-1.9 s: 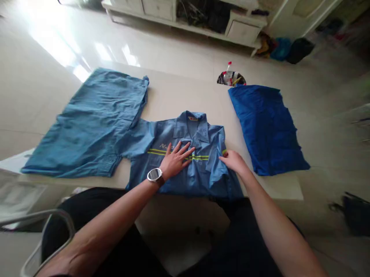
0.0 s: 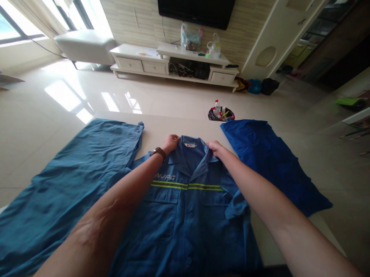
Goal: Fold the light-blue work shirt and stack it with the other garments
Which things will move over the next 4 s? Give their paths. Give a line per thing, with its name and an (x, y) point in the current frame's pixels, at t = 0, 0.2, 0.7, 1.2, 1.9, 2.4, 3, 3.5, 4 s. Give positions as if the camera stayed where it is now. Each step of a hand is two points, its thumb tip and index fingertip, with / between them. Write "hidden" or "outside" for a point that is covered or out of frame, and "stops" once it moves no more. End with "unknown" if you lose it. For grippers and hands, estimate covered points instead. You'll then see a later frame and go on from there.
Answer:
light-blue work shirt with double yellow stripe: (186, 212) (187, 209) (186, 205) (186, 204) (186, 214) (183, 209) (184, 220) (190, 212) (187, 212)
left hand: (180, 138)/(180, 141) (178, 135)/(180, 137) (176, 142)/(178, 142) (176, 157)/(172, 145) (119, 168)/(117, 172) unknown
right hand: (201, 142)/(202, 144) (199, 143)/(201, 142) (207, 140)/(205, 139) (211, 152)/(212, 148) (247, 186)/(243, 186) (262, 181)/(267, 182) (228, 209)/(219, 201) (223, 209)/(219, 191) (224, 206)/(219, 190)

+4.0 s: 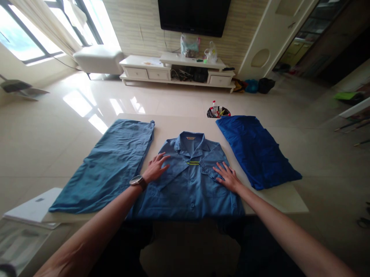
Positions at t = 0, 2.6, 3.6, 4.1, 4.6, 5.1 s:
light-blue work shirt with double yellow stripe: (190, 182) (186, 195) (186, 167) (186, 169) (190, 170) (254, 183)
left hand: (169, 164)/(171, 158) (95, 199)/(105, 183) (167, 164)/(170, 156) (151, 197)/(158, 182) (137, 185)/(146, 179) (191, 123)/(194, 123)
right hand: (216, 178)/(213, 168) (268, 195)/(267, 190) (199, 159)/(195, 152) (226, 200)/(220, 185) (248, 188)/(241, 182) outside

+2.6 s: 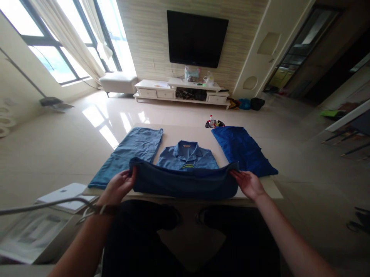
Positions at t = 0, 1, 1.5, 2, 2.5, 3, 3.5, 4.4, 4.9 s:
light-blue work shirt with double yellow stripe: (186, 171) (186, 163) (186, 163) (189, 160) (230, 164) (269, 131) (241, 152) (245, 153) (245, 153)
light-blue work shirt with single yellow stripe: (130, 154) (130, 154) (130, 154) (130, 154) (130, 154) (130, 154) (130, 154) (126, 157) (135, 173)
left hand: (129, 171)/(133, 163) (172, 160)/(174, 154) (159, 182)/(165, 172) (151, 170)/(157, 167) (190, 126)/(192, 127) (224, 105)/(228, 103) unknown
right hand: (241, 173)/(239, 170) (196, 157)/(193, 152) (217, 187)/(212, 176) (229, 171)/(224, 168) (296, 138)/(294, 141) unknown

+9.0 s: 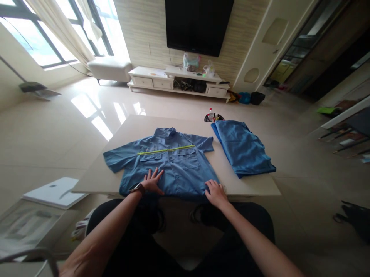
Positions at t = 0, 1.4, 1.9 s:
left hand: (163, 195)/(162, 171) (169, 168)/(166, 153) (167, 169)/(166, 152)
right hand: (207, 190)/(204, 184) (205, 168)/(202, 162) (204, 162)/(201, 157)

